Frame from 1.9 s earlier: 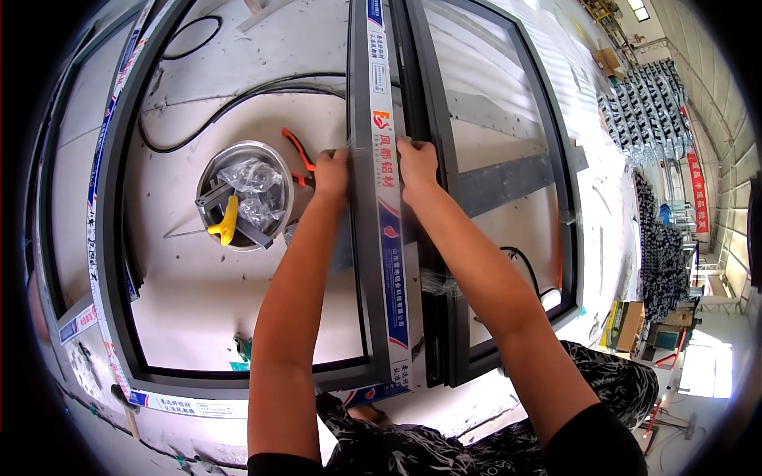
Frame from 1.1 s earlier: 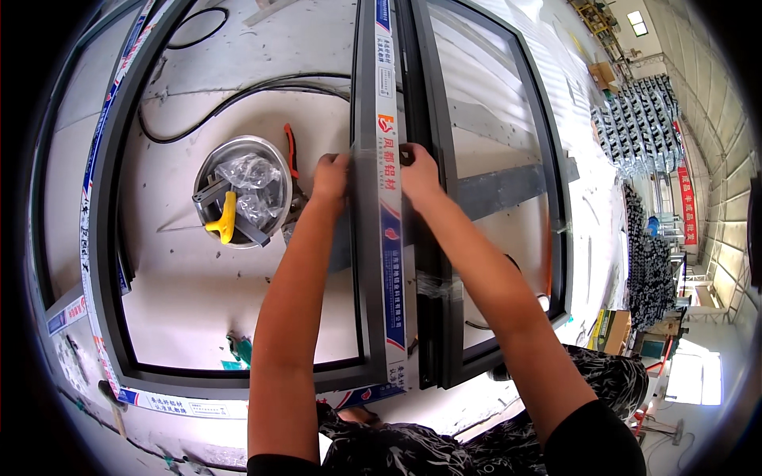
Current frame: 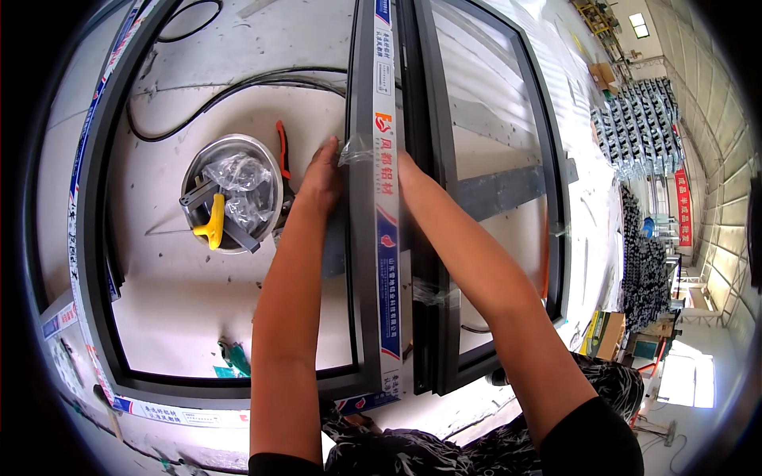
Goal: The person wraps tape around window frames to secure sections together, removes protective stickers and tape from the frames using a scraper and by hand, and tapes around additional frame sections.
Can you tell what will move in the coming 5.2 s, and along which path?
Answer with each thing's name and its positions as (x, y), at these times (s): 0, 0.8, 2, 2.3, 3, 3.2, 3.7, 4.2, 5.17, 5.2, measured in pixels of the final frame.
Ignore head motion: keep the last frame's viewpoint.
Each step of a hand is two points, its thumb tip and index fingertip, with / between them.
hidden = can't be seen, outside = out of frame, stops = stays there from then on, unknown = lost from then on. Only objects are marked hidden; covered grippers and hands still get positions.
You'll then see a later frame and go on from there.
plain dark grey taped window frame bundle: (494, 181) (513, 181) stops
small roll of clear tape: hidden hidden (401, 143) (407, 142) (361, 139) (348, 138) (319, 137) (405, 146) (346, 173) (343, 174)
left hand: (334, 140)/(347, 140) (335, 146)/(341, 147) (359, 132)/(370, 127) (373, 134)/(379, 127) (343, 159)/(346, 147) (342, 174)/(345, 158) (334, 142)/(306, 125) (373, 152)/(367, 128) (338, 150)/(342, 154) (336, 147)/(338, 151)
right hand: (378, 139)/(360, 149) (457, 230)/(484, 188) (390, 156)/(397, 131) (388, 156)/(401, 135) (386, 140)/(368, 148) (370, 138)/(353, 151) (399, 118)/(402, 107) (394, 143)/(406, 131) (381, 141)/(366, 150) (382, 142)/(368, 150)

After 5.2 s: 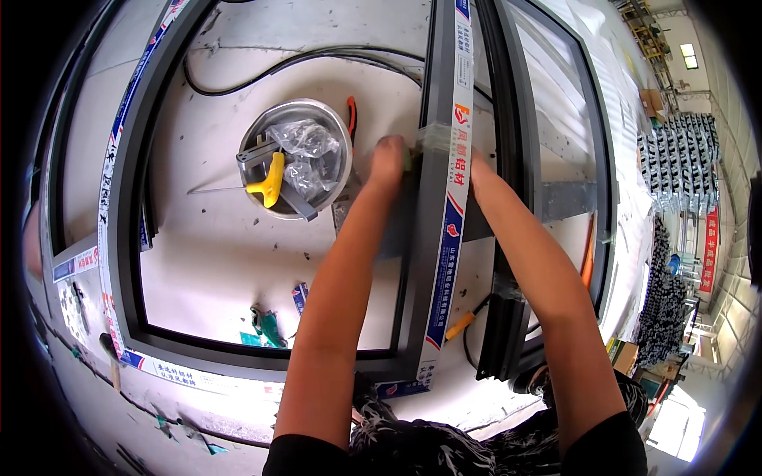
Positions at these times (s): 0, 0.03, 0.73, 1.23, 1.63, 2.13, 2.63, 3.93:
dark grey window frame with printed protective stickers: (283, 149) (283, 149) (283, 149) (283, 149) (283, 149) (283, 149) (286, 126) (324, 148)
small roll of clear tape: (407, 158) (404, 158) hidden hidden (548, 370) (509, 278) hidden (510, 307)
left hand: (404, 134)/(405, 139) (402, 130)/(401, 135) (446, 143)/(443, 136) (479, 137)/(472, 111) (474, 156)/(473, 127) (469, 241)/(468, 240) (136, 257)/(97, 239) (194, 338)/(154, 326)
right hand: (447, 133)/(431, 139) (448, 134)/(433, 139) (447, 126)/(444, 120) (490, 149)/(488, 157) (501, 297)/(519, 265) (494, 270)/(495, 264) (430, 275)/(438, 264) (488, 303)/(487, 296)

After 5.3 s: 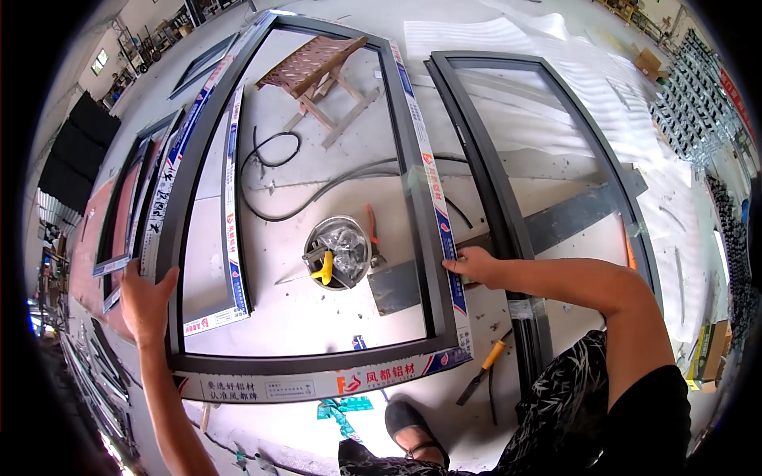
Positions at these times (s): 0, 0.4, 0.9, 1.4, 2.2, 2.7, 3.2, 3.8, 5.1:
dark grey window frame with printed protective stickers: (312, 190) (363, 195) (428, 186) (444, 152) (439, 141) (443, 148) (442, 153) (425, 149) (433, 150)
left hand: (167, 274)/(137, 262) (133, 340)/(110, 318) (132, 369)/(110, 342) (60, 293)/(47, 315) outside outside outside outside outside
right hand: (440, 263)/(447, 264) (451, 319)/(455, 315) (469, 328)/(470, 323) (292, 166)/(290, 245) outside/(331, 95) outside/(328, 116) outside/(371, 113) outside/(291, 146) (687, 45)/(339, 123)

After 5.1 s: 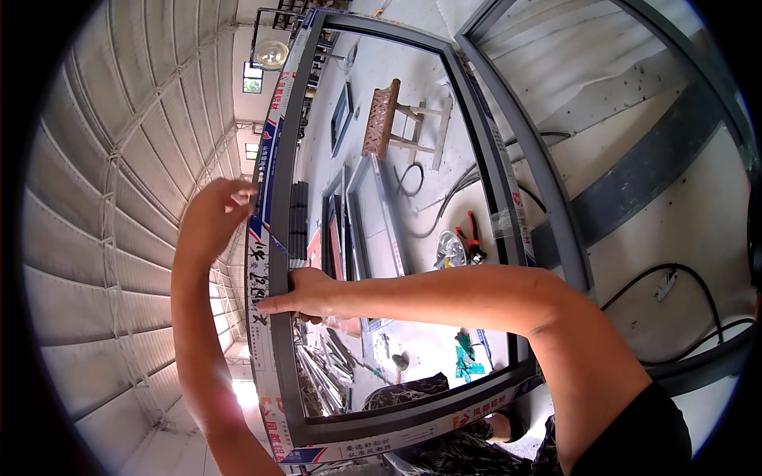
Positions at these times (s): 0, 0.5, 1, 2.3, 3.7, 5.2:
left hand: (249, 206)/(251, 192) (254, 215)/(253, 211) (251, 222)/(254, 219) (257, 219)/(257, 222) (280, 181)/(265, 191) (282, 148)/(273, 147)

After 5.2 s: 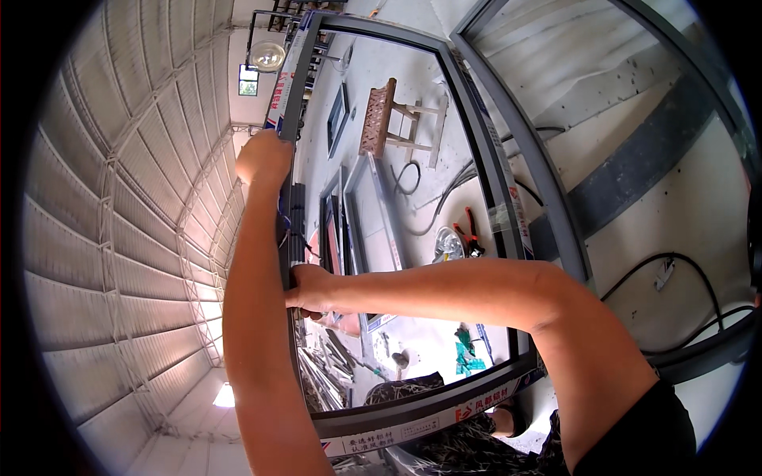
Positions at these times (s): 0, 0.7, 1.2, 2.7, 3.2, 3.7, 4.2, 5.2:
dark grey window frame with printed protective stickers: (395, 220) (402, 226) (405, 235) (654, 146) (628, 158) (612, 164) (608, 164) (596, 146)
left hand: (281, 146)/(272, 146) (249, 192)/(246, 216) (258, 223)/(300, 232) (557, 253)/(548, 257) (526, 269)/(511, 274) (510, 258)/(493, 261) (498, 259)/(479, 262) (553, 240)/(538, 218)
right hand: (265, 302)/(283, 299) (311, 269)/(327, 277) (277, 288)/(304, 295) unknown

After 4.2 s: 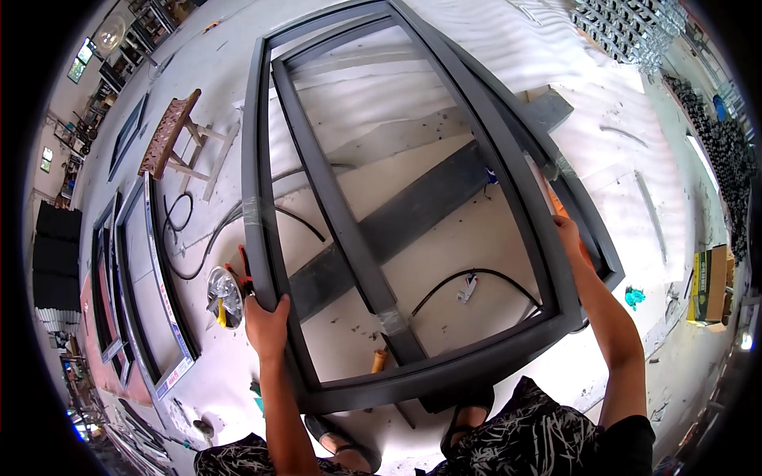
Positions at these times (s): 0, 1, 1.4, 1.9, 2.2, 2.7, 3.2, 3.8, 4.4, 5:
dark grey window frame with printed protective stickers: (393, 202) (387, 183) (377, 197) (407, 178) (424, 156) (430, 150) stops
small roll of clear tape: hidden hidden hidden hidden hidden (428, 326) (427, 322) (440, 322) (463, 310) (480, 271)
left hand: (284, 297)/(262, 302) (348, 268)/(330, 246) (433, 389)/(414, 384) (294, 353)/(284, 345) (235, 255)/(232, 247) (381, 318)/(380, 307) (431, 336)/(423, 312) (418, 332)/(422, 323) (434, 340)/(438, 335) (493, 215)/(487, 214)
right hand: (545, 218)/(545, 222) (500, 216)/(506, 204) (482, 180)/(497, 180) (448, 244)/(474, 246) (395, 253)/(428, 254) (434, 272)/(400, 289) (447, 301)/(423, 283) (458, 307)/(430, 314) (482, 296)/(458, 308) (495, 258)/(480, 259)

